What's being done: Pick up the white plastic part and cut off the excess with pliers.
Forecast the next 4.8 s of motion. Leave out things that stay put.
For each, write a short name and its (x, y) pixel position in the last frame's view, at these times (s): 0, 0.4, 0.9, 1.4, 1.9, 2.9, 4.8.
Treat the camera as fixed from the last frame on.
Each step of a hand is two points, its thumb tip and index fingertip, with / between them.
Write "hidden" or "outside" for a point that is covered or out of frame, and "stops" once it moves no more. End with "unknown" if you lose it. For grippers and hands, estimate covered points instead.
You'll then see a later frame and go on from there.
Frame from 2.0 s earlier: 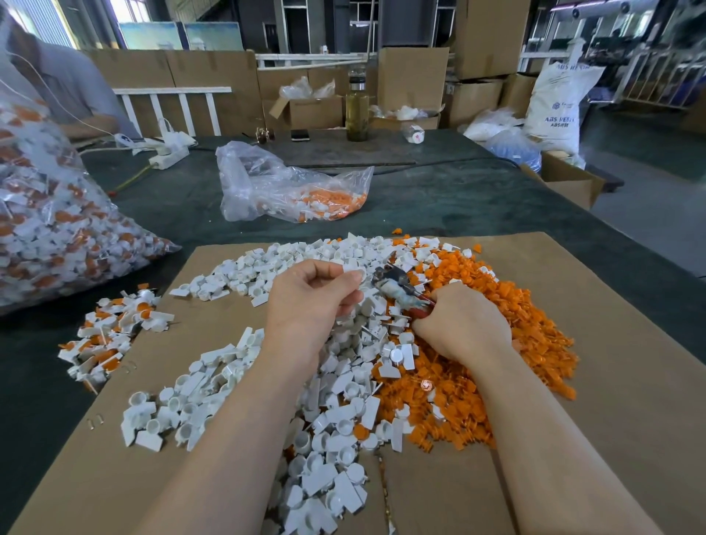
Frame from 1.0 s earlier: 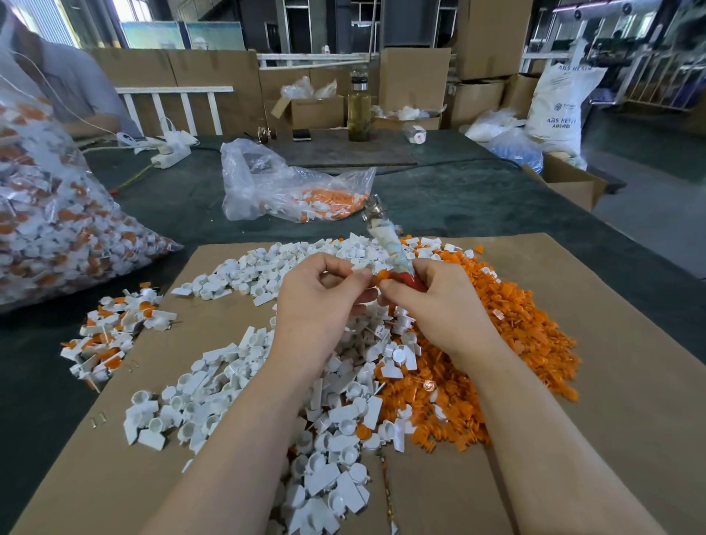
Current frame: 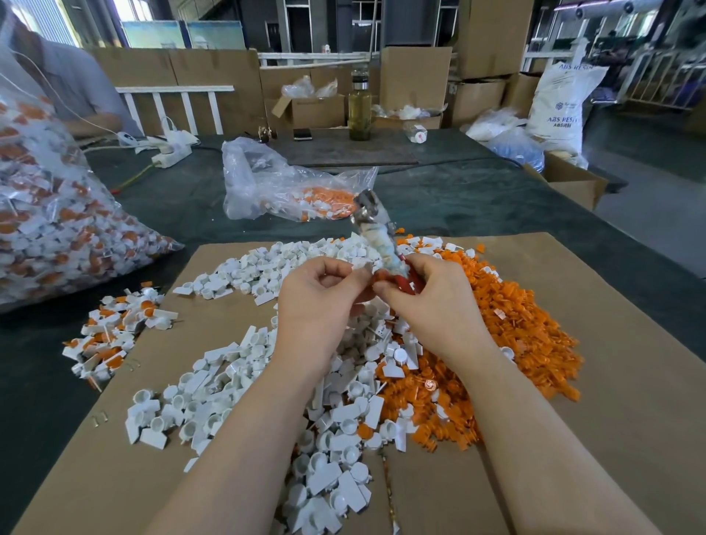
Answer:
red-handled taped pliers: (390, 256) (397, 248) (398, 248) (396, 251) (396, 245) (388, 284) (412, 295)
white plastic part: (371, 272) (362, 266) (373, 268) (375, 270) (359, 266) (326, 247) hidden
orange plastic part: (381, 275) (377, 268) (383, 270) (383, 273) (372, 267) (336, 247) hidden
left hand: (366, 269)/(358, 275) (364, 266)/(360, 265) (375, 273)/(379, 263) (374, 280)/(380, 273) (364, 264)/(360, 266) (333, 248)/(330, 248) (208, 275)/(208, 260)
right hand: (375, 281)/(380, 277) (376, 267)/(387, 269) (380, 271)/(398, 281) (377, 273)/(395, 282) (376, 282)/(373, 275) (383, 323)/(379, 315) (418, 310)/(433, 315)

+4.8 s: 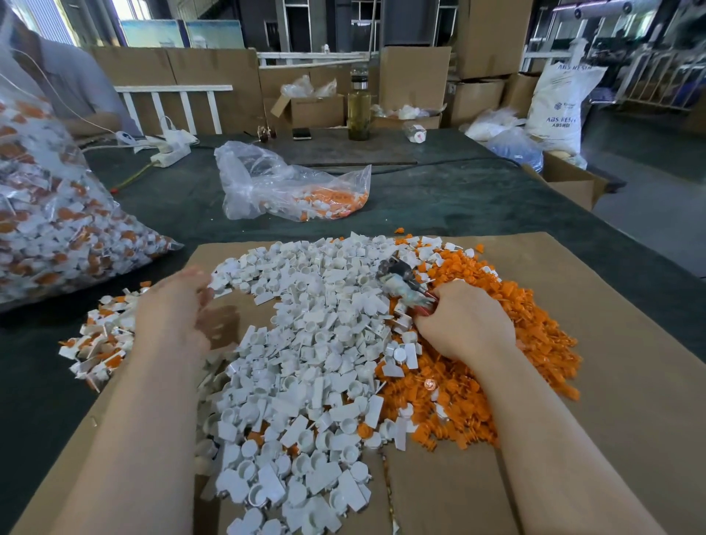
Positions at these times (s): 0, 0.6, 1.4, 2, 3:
red-handled taped pliers: (411, 295) (410, 295) (414, 247) (410, 244) (388, 254)
white plastic part: hidden hidden (348, 269) (364, 266) (362, 266)
orange plastic part: hidden hidden (402, 272) (379, 263) (372, 265)
left hand: (207, 275)/(207, 260) (271, 315)/(281, 312) (358, 270)/(353, 265) (372, 270)/(364, 269) (366, 261)/(361, 267)
right hand: (417, 309)/(432, 314) (417, 309)/(432, 312) (396, 276)/(399, 270) (383, 262)/(390, 261) (379, 278)/(381, 277)

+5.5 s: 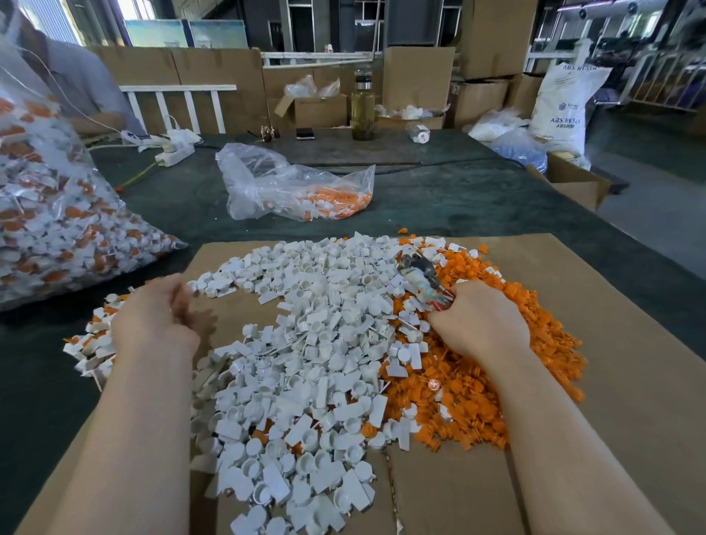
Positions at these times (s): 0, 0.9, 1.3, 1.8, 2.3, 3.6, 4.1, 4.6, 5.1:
red-handled taped pliers: (429, 291) (418, 293) (435, 266) (430, 241) (416, 244) (391, 253) (399, 279) (404, 251) (398, 254)
white plastic part: hidden (296, 297) (316, 270) (342, 265) (366, 268) (359, 266) (337, 252) (358, 267) (369, 272)
orange plastic part: hidden hidden hidden (405, 267) (388, 263) (371, 266) (349, 250) (367, 267) (380, 270)
left hand: (173, 276)/(172, 270) (288, 278)/(291, 288) (306, 274)/(318, 257) (346, 261)/(346, 263) (368, 270)/(366, 269) (364, 263)/(361, 263) (344, 254)/(342, 251) (364, 265)/(359, 265) (372, 271)/(372, 272)
right hand: (434, 307)/(448, 313) (428, 312)/(437, 314) (431, 285)/(440, 295) (405, 263)/(405, 256) (385, 264)/(392, 260) (380, 283)/(383, 279) (388, 318)/(390, 305) (381, 275)/(386, 274) (378, 271)/(386, 268)

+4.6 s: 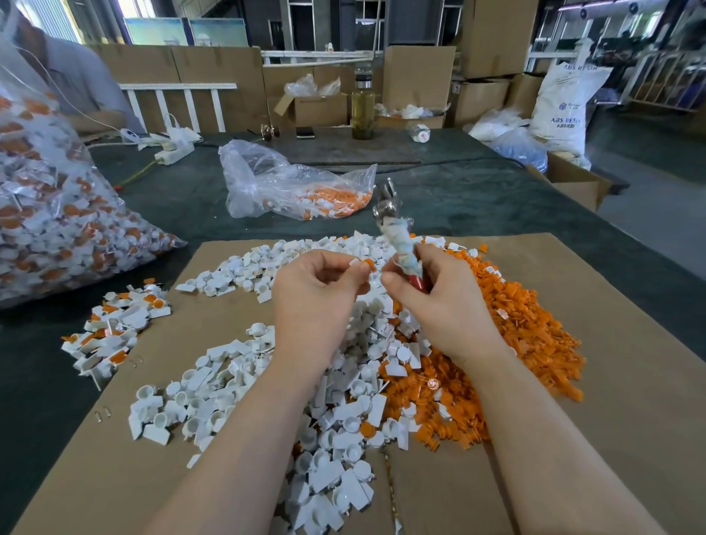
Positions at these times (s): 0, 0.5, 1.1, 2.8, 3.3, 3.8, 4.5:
red-handled taped pliers: (404, 249) (398, 252) (391, 283) (444, 286) (426, 302) (427, 295) (427, 247)
white plastic part: (357, 265) (369, 270) (332, 246) hidden hidden hidden hidden
orange plastic part: (367, 265) (380, 268) (343, 244) hidden hidden hidden hidden
white plastic part: hidden hidden hidden hidden hidden (281, 308) (346, 263)
left hand: (364, 263)/(359, 263) (372, 269)/(372, 270) (338, 250)/(338, 246) unknown
right hand: (381, 272)/(386, 271) (378, 269)/(386, 266) (379, 319)/(374, 304) (445, 309)/(457, 315) (436, 319)/(448, 318) (431, 308)/(447, 315) (404, 265)/(414, 279)

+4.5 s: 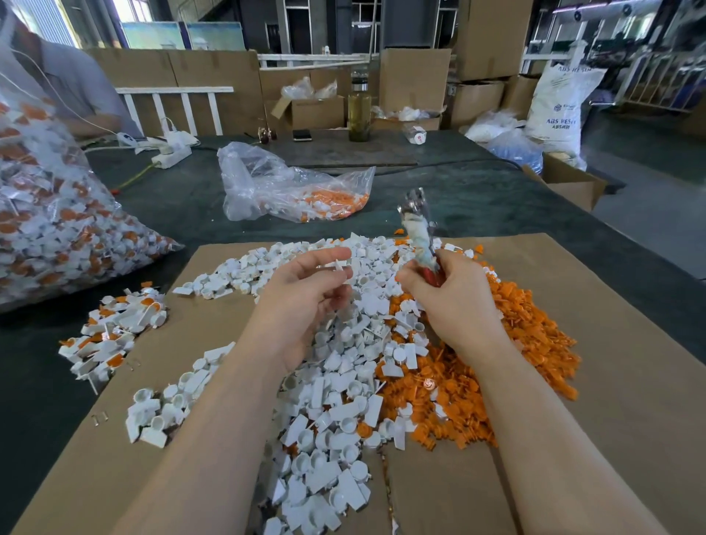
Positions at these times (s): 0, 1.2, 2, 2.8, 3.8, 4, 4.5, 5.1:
red-handled taped pliers: (422, 248) (388, 292) (425, 242) (399, 249) (398, 263) (394, 278) (387, 286) (379, 287)
white plastic part: (342, 265) (322, 259) (345, 268) (365, 267) (346, 261) (338, 255) (330, 251) (325, 250)
orange plastic part: hidden hidden hidden (377, 266) (357, 261) (350, 254) (341, 249) (333, 250)
left hand: (347, 277)/(352, 256) (333, 265)/(327, 257) (357, 272)/(348, 269) (369, 269)/(367, 262) (355, 262)/(349, 258) (346, 257)/(342, 251) (338, 256)/(336, 248) (333, 255)/(330, 251)
right hand: (400, 266)/(410, 280) (396, 302)/(399, 300) (392, 256)/(400, 266) (378, 265)/(395, 271) (386, 300)/(385, 293) (382, 315)/(381, 303) (383, 325)/(372, 317) (374, 315)/(369, 315)

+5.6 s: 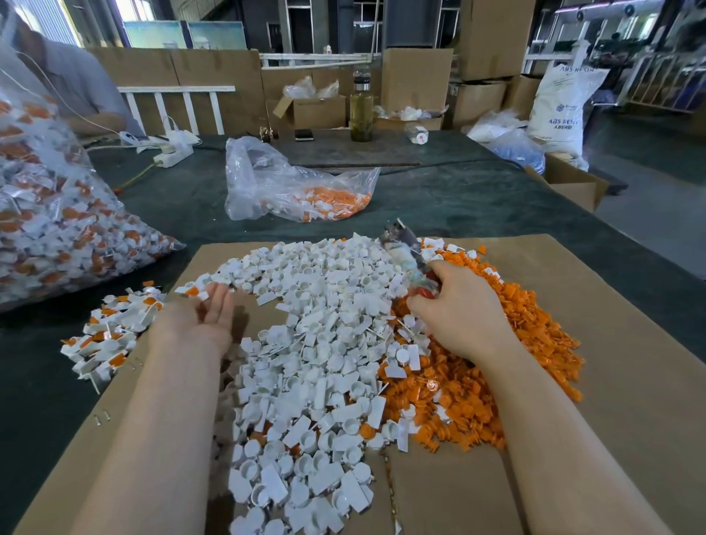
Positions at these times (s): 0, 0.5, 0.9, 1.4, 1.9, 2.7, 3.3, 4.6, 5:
red-handled taped pliers: (414, 269) (450, 273) (444, 293) (435, 297) (438, 274) (414, 265) (355, 295) (401, 246) (405, 249)
white plastic part: hidden hidden hidden hidden (272, 291) (349, 271) (253, 252) (355, 264) (362, 267)
orange plastic part: hidden hidden hidden hidden hidden hidden (321, 341) (374, 265) (377, 261)
left hand: (197, 301)/(207, 290) (172, 298)/(187, 293) (271, 296)/(266, 277) (276, 305)/(265, 298) (275, 285)/(270, 282) (357, 271)/(351, 259) (257, 250)/(250, 244) (359, 263)/(353, 252) (375, 273)/(365, 267)
right hand: (411, 293)/(423, 297) (455, 297)/(466, 301) (456, 312)/(467, 305) (446, 311)/(457, 305) (432, 290)/(444, 288) (403, 293)/(406, 297) (344, 313)/(352, 309) (376, 262)/(380, 264) (381, 259)/(389, 261)

